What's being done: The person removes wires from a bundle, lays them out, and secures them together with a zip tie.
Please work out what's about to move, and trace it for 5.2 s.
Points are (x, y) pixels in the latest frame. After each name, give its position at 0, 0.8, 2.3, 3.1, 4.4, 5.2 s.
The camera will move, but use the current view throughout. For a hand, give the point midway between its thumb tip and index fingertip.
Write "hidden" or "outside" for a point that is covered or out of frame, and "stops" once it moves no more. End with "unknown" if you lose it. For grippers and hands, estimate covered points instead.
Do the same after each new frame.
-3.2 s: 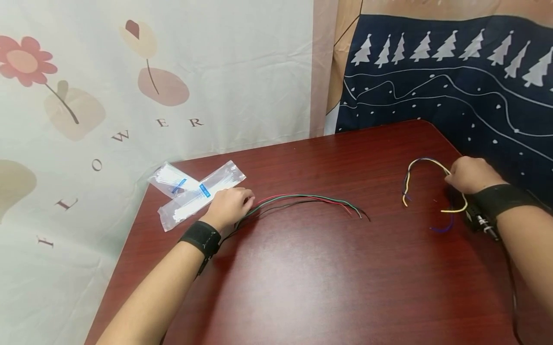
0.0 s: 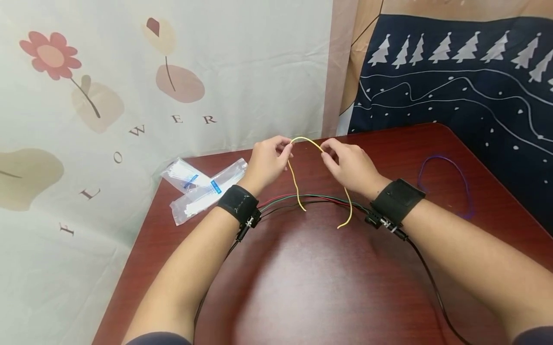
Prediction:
yellow wire: (308, 140) (306, 149) (317, 159) (304, 150) (306, 184) (310, 194)
left hand: (296, 145) (304, 157) (269, 174) (252, 171) (240, 195) (249, 212)
right hand: (323, 153) (308, 153) (326, 164) (338, 175) (364, 189) (367, 208)

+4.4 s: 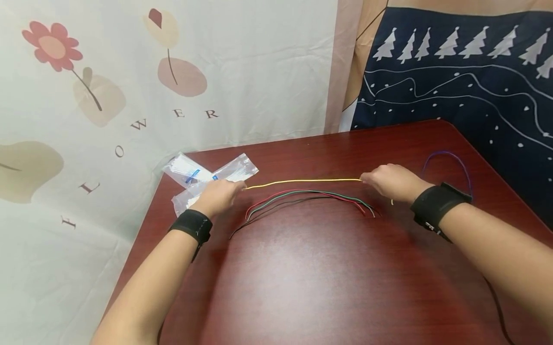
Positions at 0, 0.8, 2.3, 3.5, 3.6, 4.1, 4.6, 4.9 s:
yellow wire: (309, 180) (313, 190) stops
blue wire: (455, 155) (455, 155) (450, 154) (418, 139) (408, 131) (338, 144) (311, 153) (307, 156)
left hand: (242, 191) (251, 207) (252, 204) (265, 199) (270, 194) (296, 154) stops
right hand: (368, 186) (370, 205) (448, 176) (448, 168) (437, 162) (368, 169) (346, 182) (327, 173)

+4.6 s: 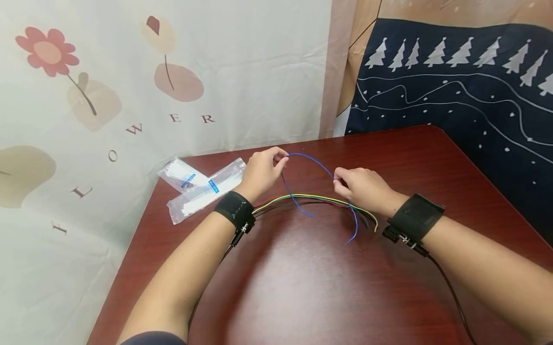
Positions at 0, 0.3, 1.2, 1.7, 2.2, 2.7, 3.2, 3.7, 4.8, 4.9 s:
blue wire: (308, 156) (304, 160) (298, 167) (307, 153) (316, 147) (313, 151) (299, 146) (302, 165) (309, 192) (309, 192)
left hand: (290, 157) (292, 160) (292, 175) (293, 186) (293, 192) (281, 189) (261, 183) (251, 188) (251, 206) (252, 210)
right hand: (341, 185) (322, 176) (305, 169) (313, 158) (322, 151) (323, 159) (333, 171) (347, 182) (357, 196) (357, 200)

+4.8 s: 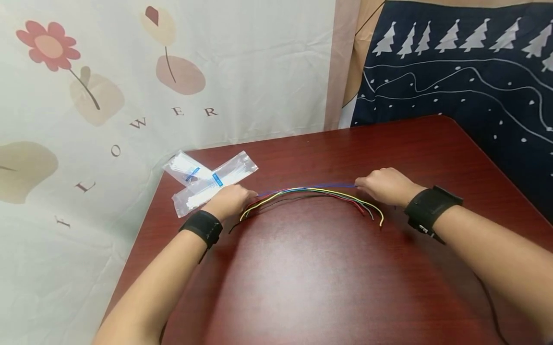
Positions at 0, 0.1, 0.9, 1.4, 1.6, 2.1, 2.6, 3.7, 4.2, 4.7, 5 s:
long clear bag of zip ties: (215, 183) (215, 183) (215, 183) (215, 183) (215, 183) (216, 181) (216, 179) (220, 179) (222, 180) stops
left hand: (254, 201) (255, 204) (246, 196) (171, 199) (174, 202) (187, 198) (192, 200) (192, 205) stops
right hand: (362, 190) (362, 194) (359, 197) (368, 187) (368, 187) (366, 189) (366, 191) (371, 194) stops

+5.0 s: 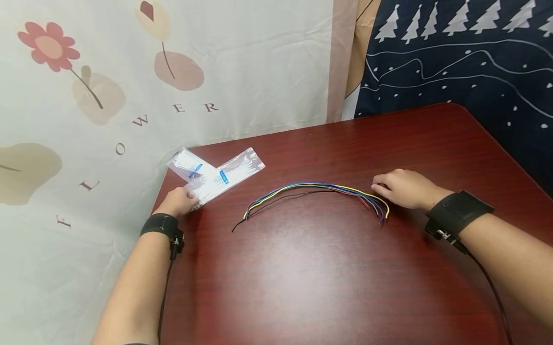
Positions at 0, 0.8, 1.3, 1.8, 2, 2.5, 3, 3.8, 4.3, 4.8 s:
white zip tie: hidden hidden hidden (179, 193) (171, 191) (162, 169) (271, 161) (333, 156) (313, 195) (314, 210)
left hand: (192, 203) (198, 199) (193, 198) (155, 195) (138, 192) (122, 169) (235, 157) (310, 169) (299, 155) (306, 167)
right hand: (376, 191) (376, 193) (375, 193) (375, 190) (376, 190) (373, 190) (345, 185) (318, 167) (322, 196) (313, 233)

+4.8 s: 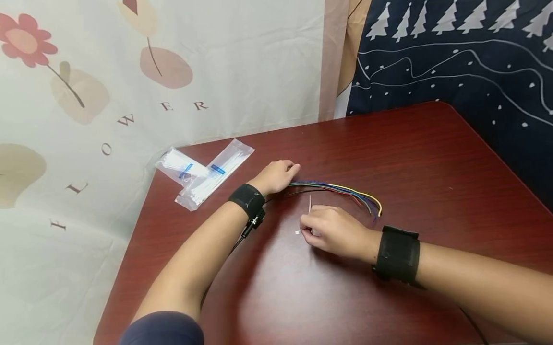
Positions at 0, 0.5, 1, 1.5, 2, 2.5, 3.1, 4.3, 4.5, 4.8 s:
white zip tie: (309, 210) (310, 198) (308, 194) (308, 191) (305, 178) (303, 176) (303, 177) (306, 178) (305, 178) (304, 183)
left hand: (299, 166) (304, 174) (309, 172) (307, 170) (304, 167) (305, 171) stops
right hand: (308, 233) (307, 222) (309, 217) (310, 214) (308, 193) (303, 182) stops

